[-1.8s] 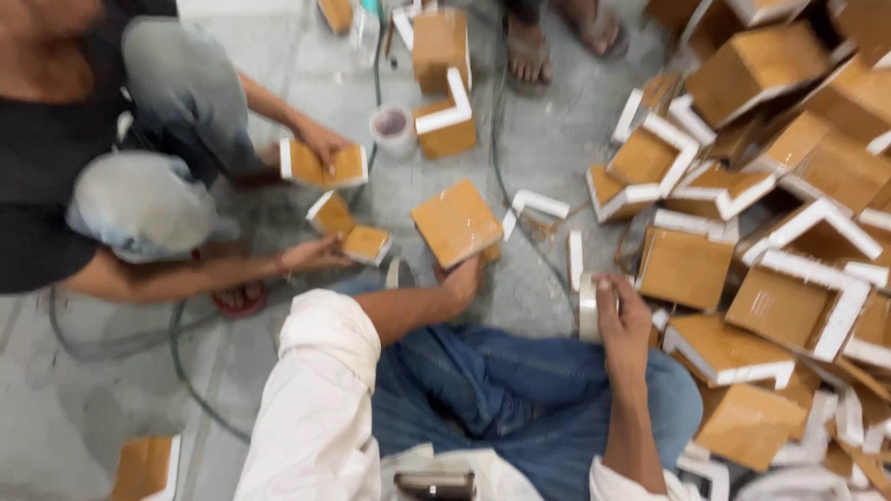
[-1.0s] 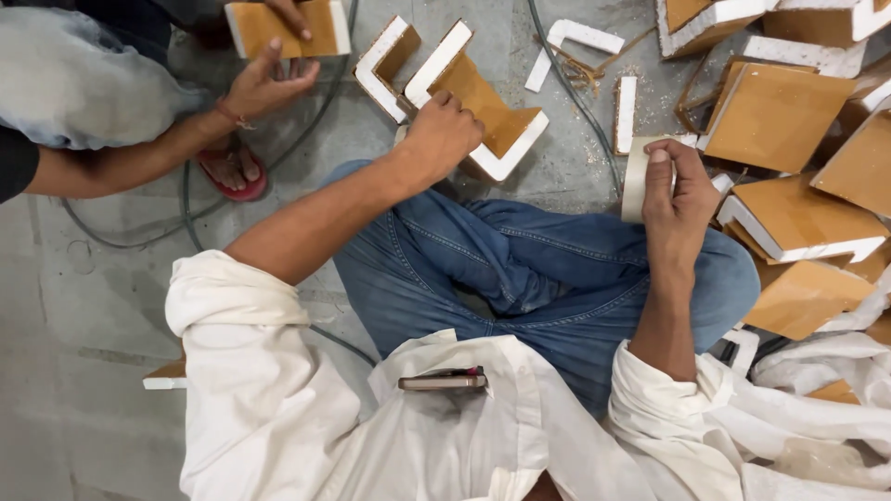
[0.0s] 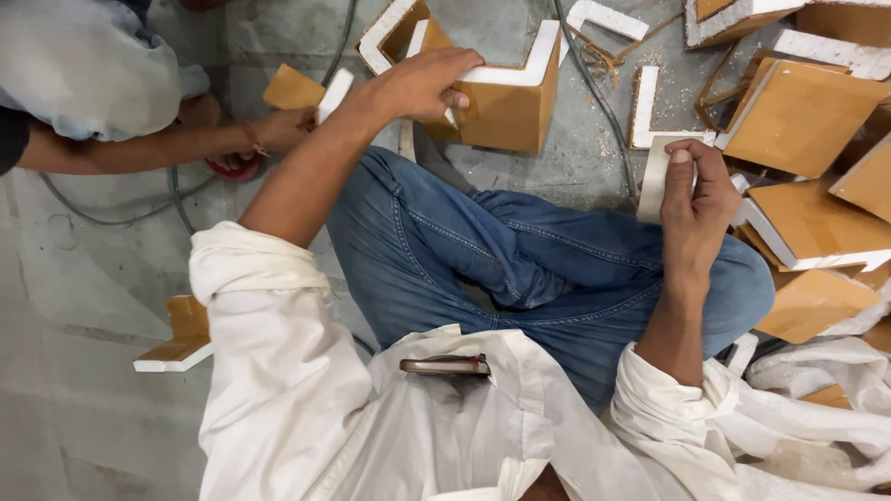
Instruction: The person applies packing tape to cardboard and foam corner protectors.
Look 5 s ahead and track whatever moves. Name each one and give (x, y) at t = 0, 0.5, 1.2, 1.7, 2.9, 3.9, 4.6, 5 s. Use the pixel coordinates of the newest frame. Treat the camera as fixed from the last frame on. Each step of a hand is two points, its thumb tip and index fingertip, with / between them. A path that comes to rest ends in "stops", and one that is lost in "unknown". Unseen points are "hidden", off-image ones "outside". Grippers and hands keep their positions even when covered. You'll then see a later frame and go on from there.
U-shaped cardboard and foam corner protector: (487, 90) (504, 107) (509, 98) (541, 83) (557, 101) (562, 117) (535, 113) (537, 123)
roll of clear packing tape: (660, 180) (647, 186) (607, 151) (628, 137) (649, 80) (653, 93) (638, 77) (642, 82)
left hand: (464, 106)/(479, 75) (476, 153)/(499, 105) (479, 167)/(509, 107) (517, 127)/(499, 96) (533, 110)/(518, 118) (561, 138)/(574, 127) (536, 136)/(505, 123) (515, 123)/(507, 154)
right hand: (680, 151)/(671, 151) (663, 153)/(660, 150) (552, 162)/(583, 139) (603, 127)/(630, 119) (609, 81)/(624, 64) (632, 77)/(648, 68) (598, 84)/(609, 64) (599, 78)/(613, 62)

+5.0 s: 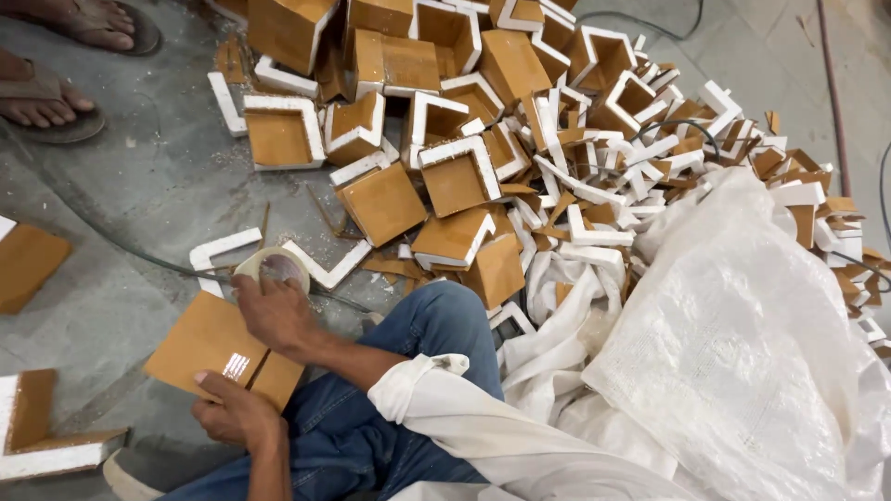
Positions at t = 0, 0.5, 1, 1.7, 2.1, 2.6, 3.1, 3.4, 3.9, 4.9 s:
U-shaped cardboard and foam corner protector: (223, 355) (229, 344) (219, 331) (217, 337) (220, 329) (214, 330) (207, 330) (207, 323) stops
roll of clear packing tape: (273, 274) (285, 263) (311, 356) (298, 380) (310, 376) (277, 339) (254, 313) (259, 297) (244, 309) (225, 342)
left hand: (203, 372)/(223, 391) (207, 356)/(225, 378) (207, 358)/(210, 359) (205, 343)/(218, 359) (207, 338)/(218, 354) (213, 337)/(221, 356) (204, 337)/(215, 355) (203, 335)/(218, 354) (205, 333)/(217, 352) (199, 332)/(212, 344)
right hand: (240, 295)/(240, 278) (258, 279)/(262, 268) (317, 371)/(314, 361) (286, 372)/(283, 363) (294, 349)/(291, 347) (150, 284)/(155, 281) (144, 282)/(148, 276) (189, 285)/(191, 263) (133, 284)/(143, 283) (239, 357)/(202, 318)

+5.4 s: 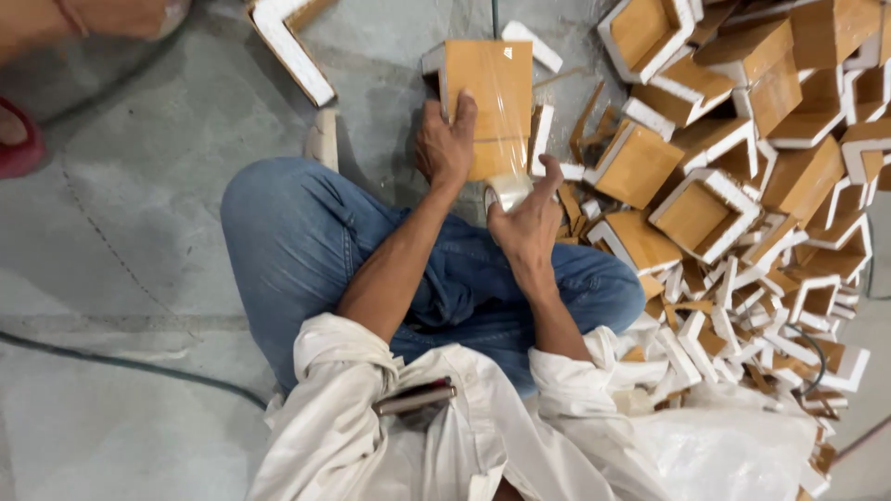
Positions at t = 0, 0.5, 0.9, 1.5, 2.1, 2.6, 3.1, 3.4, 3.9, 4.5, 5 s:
U-shaped cardboard and foam corner protector: (484, 107) (482, 100) (488, 100) (484, 101) (504, 117) (467, 123) (461, 97) (470, 89) (478, 67) (480, 79) (475, 72)
roll of clear packing tape: (511, 199) (494, 192) (487, 187) (486, 191) (514, 205) (529, 191) (528, 113) (512, 84) (534, 105) (481, 149) (489, 149)
left hand: (470, 96)/(449, 115) (467, 91)/(452, 106) (473, 96)/(436, 80) (470, 99)/(428, 63) (459, 89)/(447, 71) (430, 93)/(449, 104) (413, 54)/(427, 78) (457, 60)/(423, 25) (461, 35)/(436, 18) (464, 45)/(439, 23) (464, 41)/(414, 10)
right hand: (497, 198)/(546, 155) (483, 192)/(540, 142) (479, 181)/(533, 134) (471, 191)/(526, 133) (498, 205)/(554, 140) (513, 206)/(530, 157) (509, 80)/(516, 34) (483, 34)/outside (517, 106)/(556, 35) (467, 151)/(529, 100) (463, 153)/(537, 103)

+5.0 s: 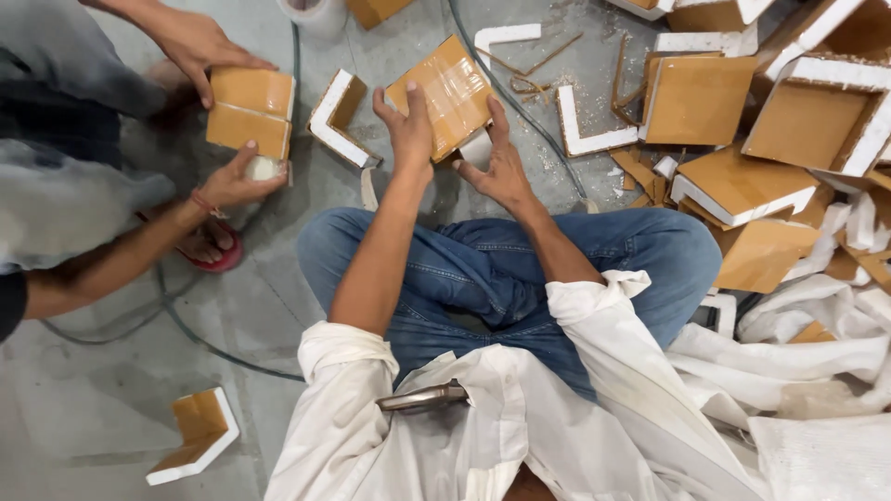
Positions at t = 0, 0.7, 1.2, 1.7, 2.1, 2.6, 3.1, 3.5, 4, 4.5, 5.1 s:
U-shaped cardboard and foam corner protector: (443, 97) (450, 88) (437, 85) (441, 86) (452, 90) (443, 83) (429, 57) (433, 58) (440, 61) (444, 62) (401, 66)
roll of clear packing tape: (476, 150) (489, 145) (475, 156) (465, 165) (473, 170) (471, 166) (507, 175) (490, 184) (490, 182) (483, 187) (548, 176)
left hand: (410, 82)/(381, 82) (482, 131)/(495, 123) (483, 121)/(478, 83) (482, 126)/(480, 115) (493, 127)/(486, 125) (482, 122)/(477, 118) (462, 98)/(463, 82) (469, 100)/(468, 82) (471, 107)/(470, 96) (463, 118)/(461, 109) (488, 94)/(437, 98)
right hand: (458, 164)/(496, 93) (477, 153)/(516, 111) (476, 147)/(469, 132) (470, 142)/(462, 132) (474, 141)/(462, 145) (470, 134)/(463, 132) (475, 169)/(473, 166) (470, 173)/(467, 173) (470, 172)/(466, 171) (468, 175)/(465, 175) (552, 151)/(544, 152)

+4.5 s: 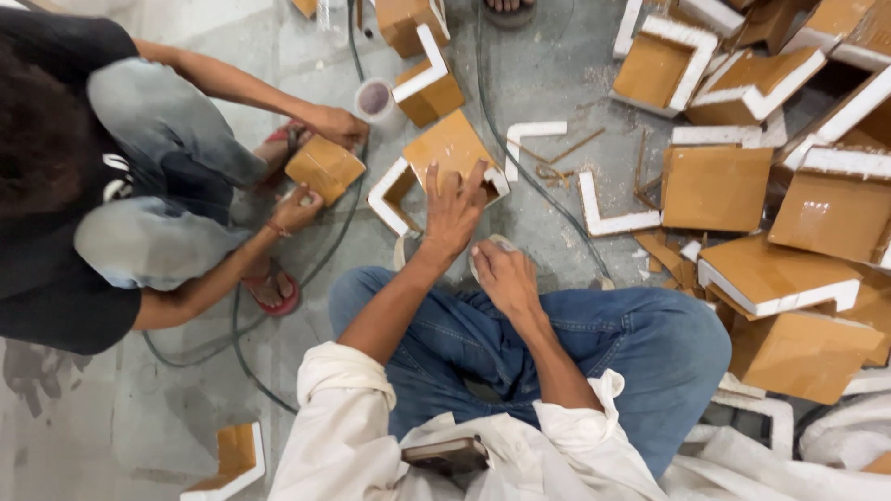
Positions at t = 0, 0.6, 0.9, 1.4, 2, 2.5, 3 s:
U-shaped cardboard and foam corner protector: (454, 160) (428, 165) (420, 159) (446, 203) (453, 201) (455, 203) (459, 211)
roll of clear packing tape: (493, 259) (537, 246) (532, 254) (532, 250) (517, 258) (517, 259) (519, 267)
left hand: (474, 202)/(473, 195) (503, 178)/(461, 186) (467, 165)/(448, 176) (484, 220)/(472, 199) (491, 221)/(478, 209) (484, 219)/(477, 207) (485, 245)/(487, 230)
right hand: (476, 250)/(476, 250) (536, 225)/(533, 226) (528, 221)/(526, 223) (525, 221)/(525, 224) (510, 233)/(510, 235) (512, 227)/(512, 228) (512, 238)/(512, 238)

